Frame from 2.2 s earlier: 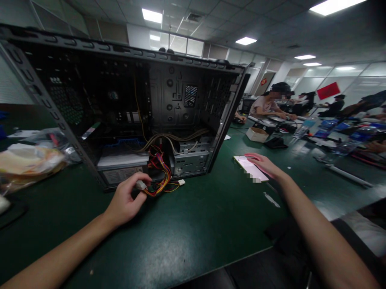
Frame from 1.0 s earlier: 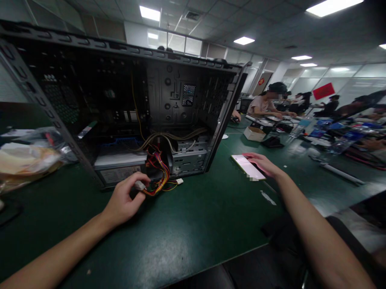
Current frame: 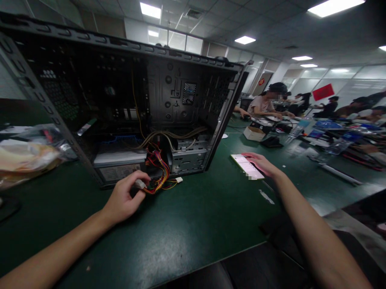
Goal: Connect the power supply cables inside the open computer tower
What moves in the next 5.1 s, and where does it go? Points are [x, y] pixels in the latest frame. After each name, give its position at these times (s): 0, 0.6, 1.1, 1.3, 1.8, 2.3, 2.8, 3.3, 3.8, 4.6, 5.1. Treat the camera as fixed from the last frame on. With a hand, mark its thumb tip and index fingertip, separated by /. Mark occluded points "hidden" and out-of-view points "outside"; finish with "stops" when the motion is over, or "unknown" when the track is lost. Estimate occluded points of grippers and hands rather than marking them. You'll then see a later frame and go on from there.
multicolored power cable bundle with white connector: [141, 184] [142, 187] [142, 187] [142, 187] [141, 185] [140, 183] [162, 170] [166, 207] [153, 209] [98, 117] [110, 118]
left hand: [146, 187]/[149, 182] [146, 189]/[151, 184] [146, 190]/[151, 186] [146, 190]/[151, 185] [153, 191]/[157, 187] [154, 192]/[155, 200] [132, 200]/[154, 198] [142, 224]/[179, 211] [135, 199]/[160, 209] [148, 190]/[156, 196] [149, 191]/[155, 196]
right hand: [246, 159]/[240, 156] [252, 167]/[248, 161] [252, 170]/[250, 163] [243, 170]/[246, 161] [246, 166]/[251, 158] [247, 161]/[251, 156] [149, 198]/[145, 201] [178, 204]/[158, 208] [157, 206]/[150, 200] [101, 124]/[111, 128] [112, 122]/[120, 125]

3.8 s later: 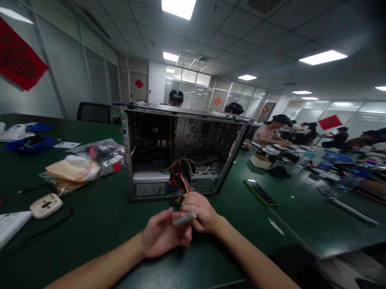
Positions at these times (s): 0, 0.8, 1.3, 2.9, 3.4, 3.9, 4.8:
multicolored power cable bundle with white connector: [185, 218] [147, 145] [152, 144] [154, 150] [154, 150] [154, 150] [184, 214]
left hand: [174, 208]/[190, 219] [178, 203]/[182, 210] [179, 205]/[181, 209] unknown
right hand: [186, 217]/[179, 212] [147, 149]/[150, 151] [152, 147]/[155, 149] [144, 189]/[136, 193] unknown

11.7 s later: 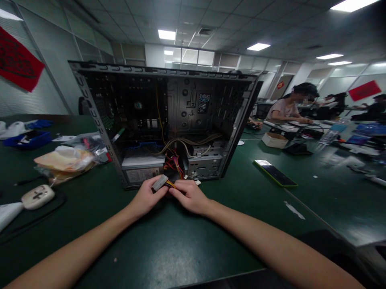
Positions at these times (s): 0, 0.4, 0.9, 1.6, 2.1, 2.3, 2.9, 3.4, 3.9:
multicolored power cable bundle with white connector: [160, 183] [161, 182] [160, 183] [162, 180] [161, 181] [161, 181] [161, 179] [159, 203] [161, 201]
left hand: [169, 187]/[169, 187] [170, 187]/[170, 185] [172, 187]/[170, 187] [172, 185]/[172, 186] [172, 185]/[170, 187] [172, 184]/[170, 185] [171, 185]/[174, 186] [163, 217]/[166, 222] [164, 211]/[170, 217]
right hand: [170, 190]/[174, 199] [170, 188]/[176, 198] [170, 187]/[176, 198] [173, 184]/[179, 197] [172, 185]/[174, 195] [172, 185]/[175, 196] [176, 192]/[172, 194] [175, 226]/[168, 223] [173, 223]/[169, 224]

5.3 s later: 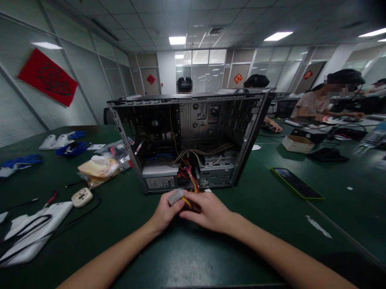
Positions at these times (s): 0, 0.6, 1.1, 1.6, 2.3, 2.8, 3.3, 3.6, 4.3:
multicolored power cable bundle with white connector: [176, 197] [199, 172] [177, 159] [153, 172] [171, 202] [171, 199] [165, 191] [147, 152] [152, 143]
left hand: [183, 201]/[186, 198] [203, 224]/[204, 203] [154, 279]/[185, 242] unknown
right hand: [181, 219]/[178, 207] [203, 183]/[189, 193] [178, 170]/[183, 173] [154, 179]/[162, 183] [174, 212]/[177, 206] [175, 210]/[180, 205] [172, 206]/[168, 193] [152, 165]/[155, 159] [151, 151]/[158, 148]

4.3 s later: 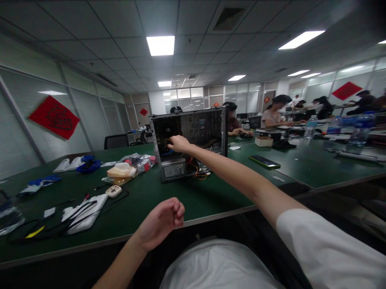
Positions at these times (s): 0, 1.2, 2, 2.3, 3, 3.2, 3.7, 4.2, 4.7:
left hand: [178, 204]/[175, 213] [179, 175]/[181, 163] stops

